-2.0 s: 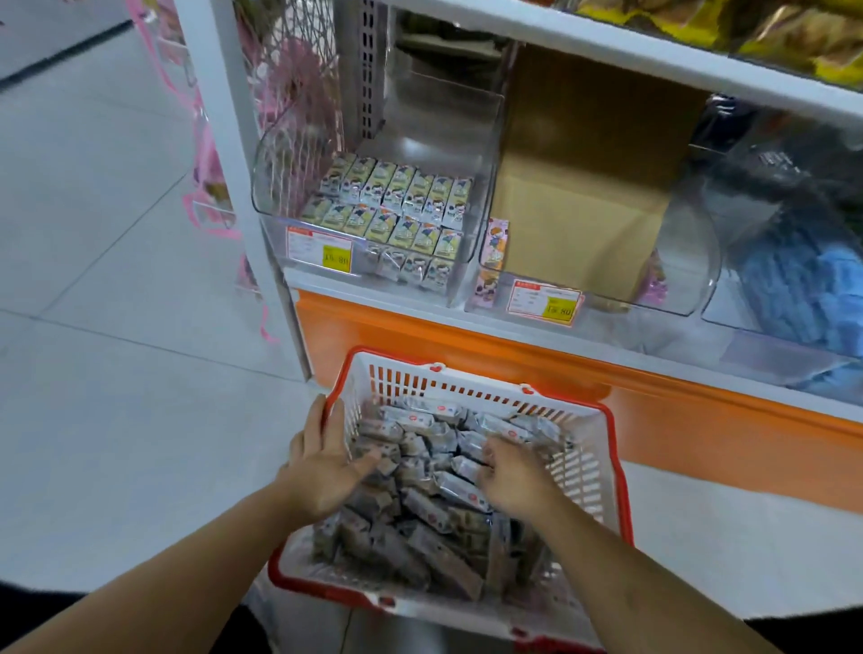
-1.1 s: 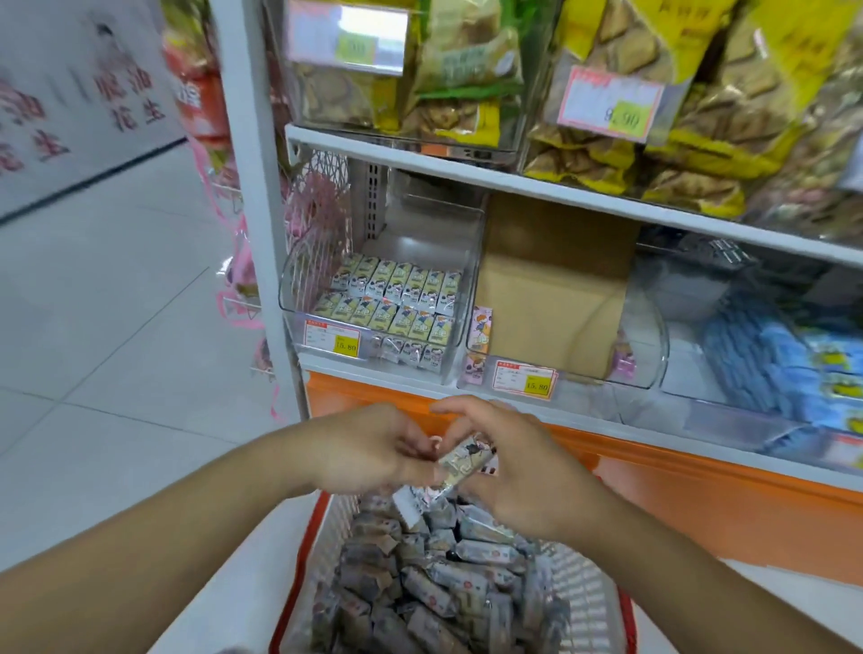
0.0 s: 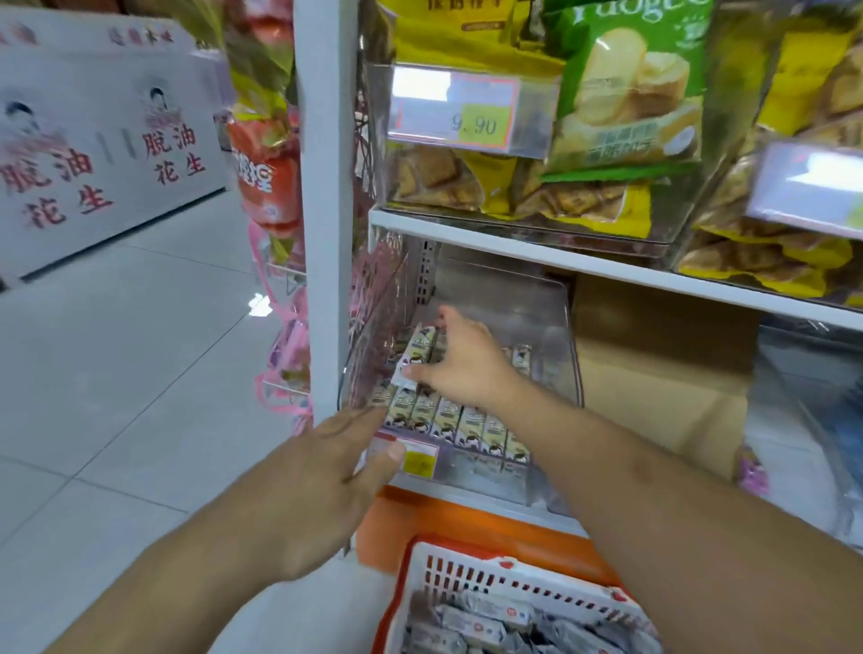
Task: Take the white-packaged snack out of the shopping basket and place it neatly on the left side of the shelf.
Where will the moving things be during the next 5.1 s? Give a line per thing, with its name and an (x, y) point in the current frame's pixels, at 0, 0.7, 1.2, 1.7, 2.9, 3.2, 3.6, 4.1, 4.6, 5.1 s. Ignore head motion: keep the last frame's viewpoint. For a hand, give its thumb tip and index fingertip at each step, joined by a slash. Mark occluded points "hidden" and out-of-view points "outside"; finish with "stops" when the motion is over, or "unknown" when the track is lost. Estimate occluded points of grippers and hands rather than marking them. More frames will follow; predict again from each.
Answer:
white wrapped snack bar: (415, 353) (420, 353) (401, 339) stops
white wrapped snack bar: hidden hidden hidden (500, 638) (569, 625) (561, 584) (538, 523) (431, 346) (423, 338) (422, 340)
left hand: (400, 438)/(390, 388) (413, 441)/(404, 394) (455, 624)/(423, 565) outside/(380, 595) outside/(591, 634) (574, 614)/outside (523, 500)/(538, 500) (391, 422)/(395, 402) (400, 423)/(407, 394) (469, 545)/(460, 563)
right hand: (398, 369)/(434, 308) (413, 345)/(430, 300) outside/(529, 646) (497, 640)/(503, 624) (643, 581)/(648, 620) outside/(613, 532) (550, 613)/(571, 458) (428, 368)/(441, 320) (417, 351)/(430, 298) (554, 551)/(524, 525)

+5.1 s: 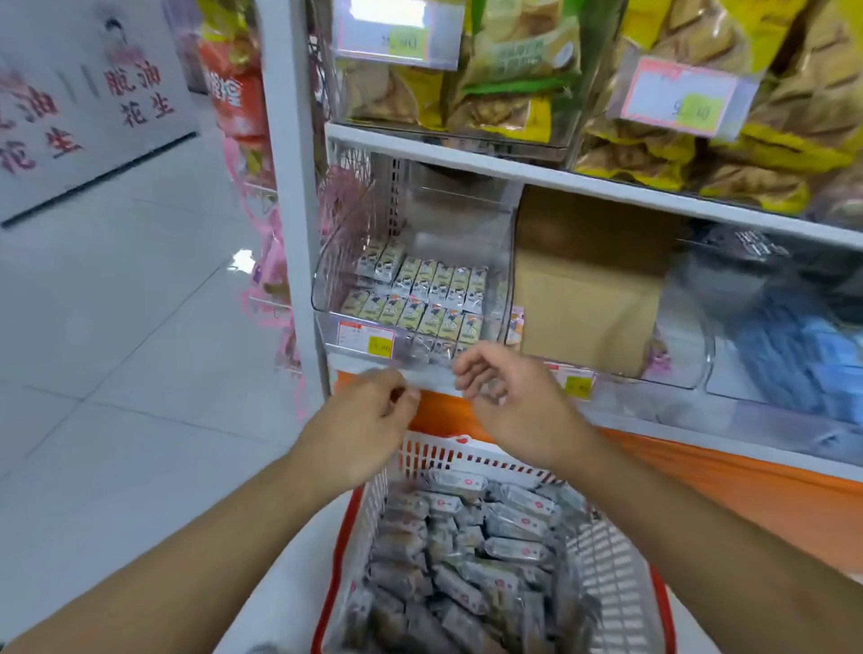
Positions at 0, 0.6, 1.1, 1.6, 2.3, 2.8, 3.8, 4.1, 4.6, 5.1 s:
white wrapped snack bar: hidden (484, 574) (481, 510) (488, 399) (414, 265) (408, 259) stops
white wrapped snack bar: hidden hidden hidden hidden hidden hidden (570, 495) (567, 495) (553, 481) (505, 451)
left hand: (415, 391)/(409, 405) (416, 516)/(378, 467) (433, 473)/(412, 470) (501, 413)/(481, 421) (370, 320)/(369, 296) (379, 308)/(377, 318) (414, 511)/(372, 464) (422, 514)/(375, 462) (450, 524)/(430, 450) (516, 437)/(500, 423)
right hand: (479, 394)/(457, 377) (496, 580)/(488, 548) (513, 509)/(470, 457) (491, 421)/(492, 333) (394, 287)/(427, 229) (397, 276)/(418, 226) (577, 499)/(574, 493) (556, 495)/(569, 489) (528, 478)/(544, 477) (530, 494)/(508, 416)

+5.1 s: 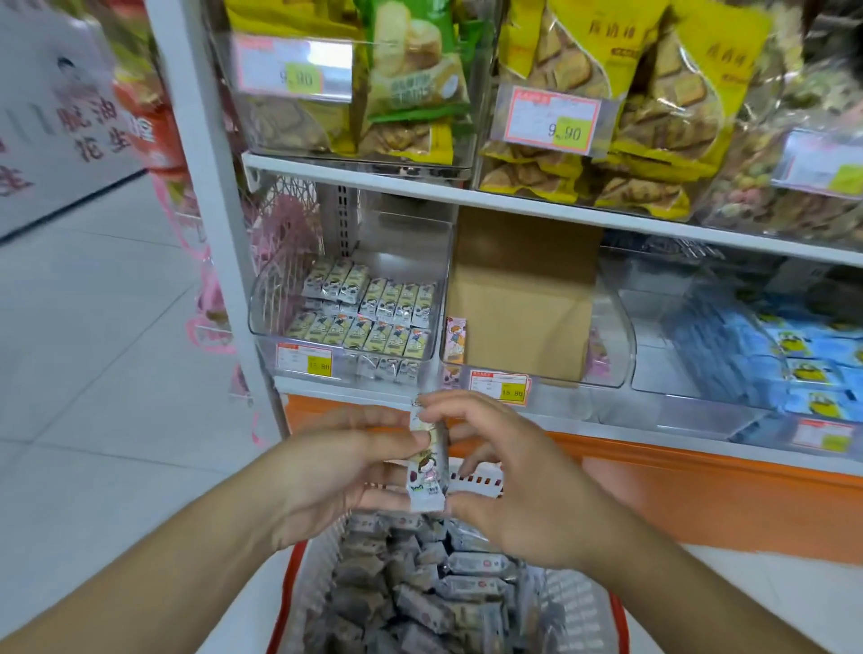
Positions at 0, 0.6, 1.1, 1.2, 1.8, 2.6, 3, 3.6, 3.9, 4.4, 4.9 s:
white wrapped snack bar: (427, 458) (415, 408) (374, 282) stops
white wrapped snack bar: hidden hidden hidden hidden hidden (480, 506) (479, 515) (431, 444) (422, 402) (391, 392) (392, 290)
left hand: (432, 444)/(426, 432) (420, 394)/(412, 383) (304, 347)/(304, 313) (305, 347)/(304, 313) (310, 341)/(307, 304) (359, 531)/(330, 474) (357, 515)/(332, 471) (424, 488)/(426, 447) (425, 441)/(419, 397) (398, 443)/(407, 338) (399, 313)/(395, 256)
right hand: (447, 498)/(420, 423) (405, 440)/(415, 354) (359, 291)/(386, 241) (364, 289)/(385, 242) (360, 278)/(369, 246) (490, 513)/(496, 495) (496, 531)/(498, 515) (439, 450)/(422, 385) (418, 385)/(429, 387) (384, 375)/(385, 378) (436, 338)/(438, 276)

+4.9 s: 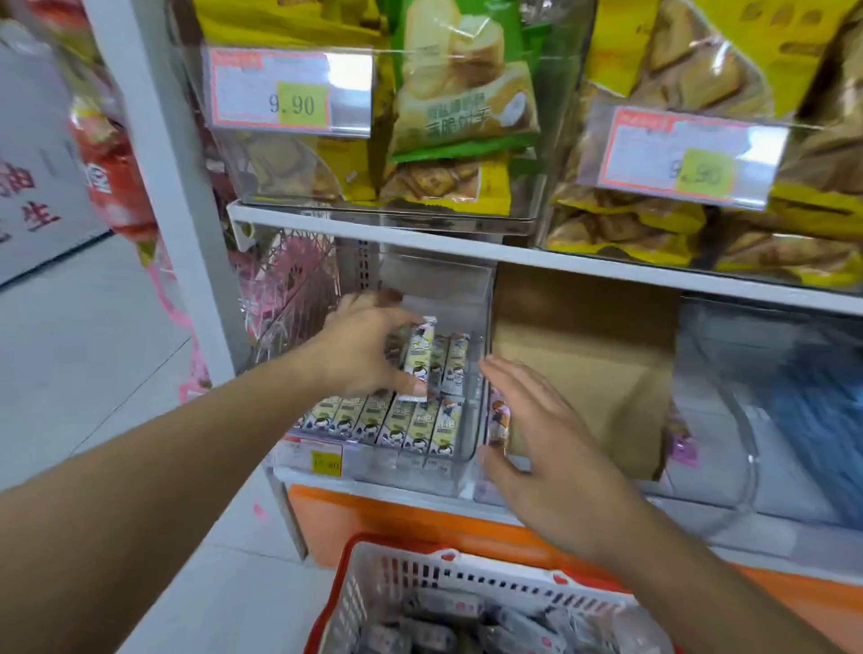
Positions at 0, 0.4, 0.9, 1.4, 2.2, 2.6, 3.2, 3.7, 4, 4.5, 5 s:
white wrapped snack bar: hidden hidden hidden hidden outside outside (456, 572) (410, 415) (439, 343) (437, 351) (438, 357)
left hand: (428, 392)/(423, 313) (424, 377)/(428, 316) (414, 384)/(418, 342) outside/(325, 592) outside/(320, 602) outside/(426, 640) outside/(477, 499) (420, 476)/(428, 362) (449, 378)/(444, 308) (439, 365)/(436, 309) (406, 461)/(426, 422)
right hand: (479, 438)/(481, 353) (472, 444)/(476, 353) (488, 463)/(485, 377) outside/(530, 625) outside/(505, 644) outside/(455, 630) (462, 542)/(456, 512) (484, 440)/(485, 364) (477, 456)/(473, 367) (477, 469)/(475, 368) (520, 541)/(501, 465)

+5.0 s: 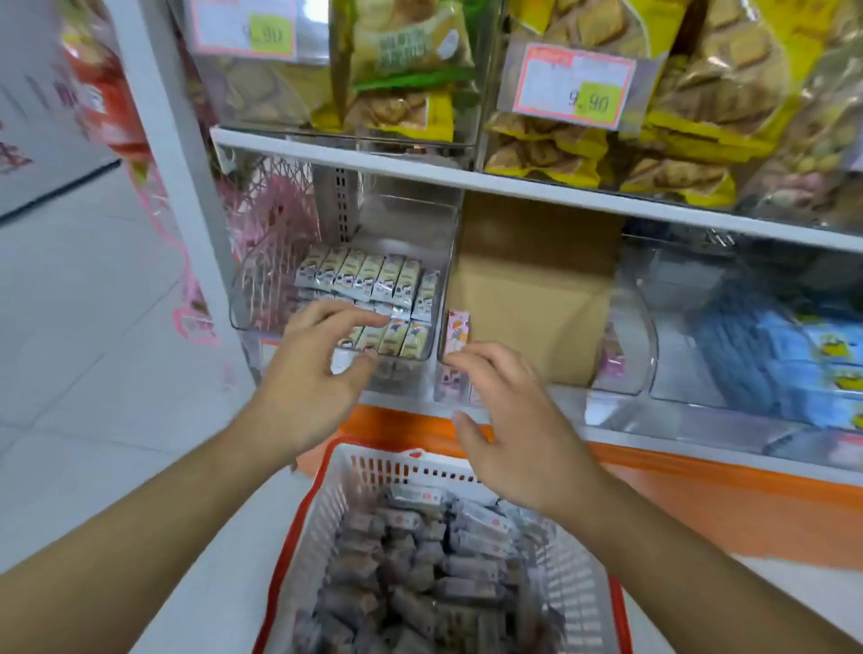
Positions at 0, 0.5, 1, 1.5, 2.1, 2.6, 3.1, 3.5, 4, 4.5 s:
white wrapped snack bar: hidden hidden (524, 609) (525, 616) (443, 477) (451, 403) (430, 418) (416, 400) (421, 279) (425, 284)
left hand: (371, 353)/(387, 322) (357, 561)/(320, 504) (362, 553)/(322, 501) (360, 552)/(321, 501) (442, 518)/(452, 482) (425, 435)/(410, 386) (452, 499)/(437, 354) (422, 466)/(419, 342) (428, 301)/(425, 242) (426, 301)/(432, 250)
right hand: (460, 411)/(448, 356) (522, 574)/(522, 544) (536, 611)/(527, 590) (548, 627)/(536, 624) (487, 483)/(468, 460) (480, 402)/(484, 385) (426, 446)/(428, 436) (410, 418)/(418, 406) (425, 390)/(428, 287) (421, 395)/(427, 285)

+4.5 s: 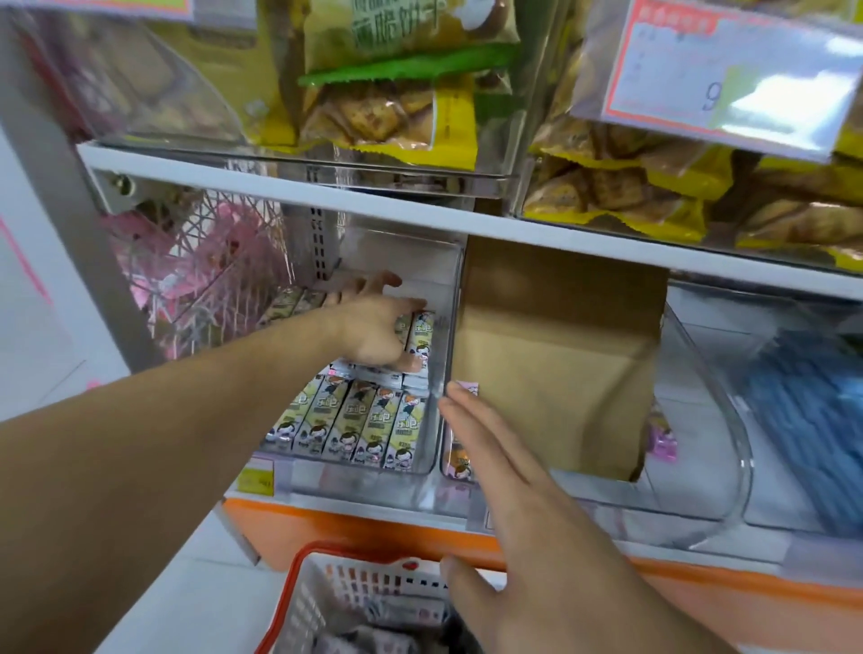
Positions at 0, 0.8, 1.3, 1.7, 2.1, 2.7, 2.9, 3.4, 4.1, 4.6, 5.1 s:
white wrapped snack bar: hidden outside outside outside outside outside outside (235, 391) (228, 380) (234, 382) (234, 382)
left hand: (422, 365)/(429, 297) outside/(345, 601) outside/(259, 652) outside/(273, 629) outside (369, 644)/(327, 589) outside/(333, 640) (104, 538)/(150, 401) (135, 492)/(154, 397) outside/(255, 607) outside/(246, 644)
right hand: (425, 559)/(434, 388) outside/(470, 610) outside outside outside outside/(363, 643) outside/(305, 599) (192, 413)/(262, 285) (179, 410)/(245, 318) outside outside

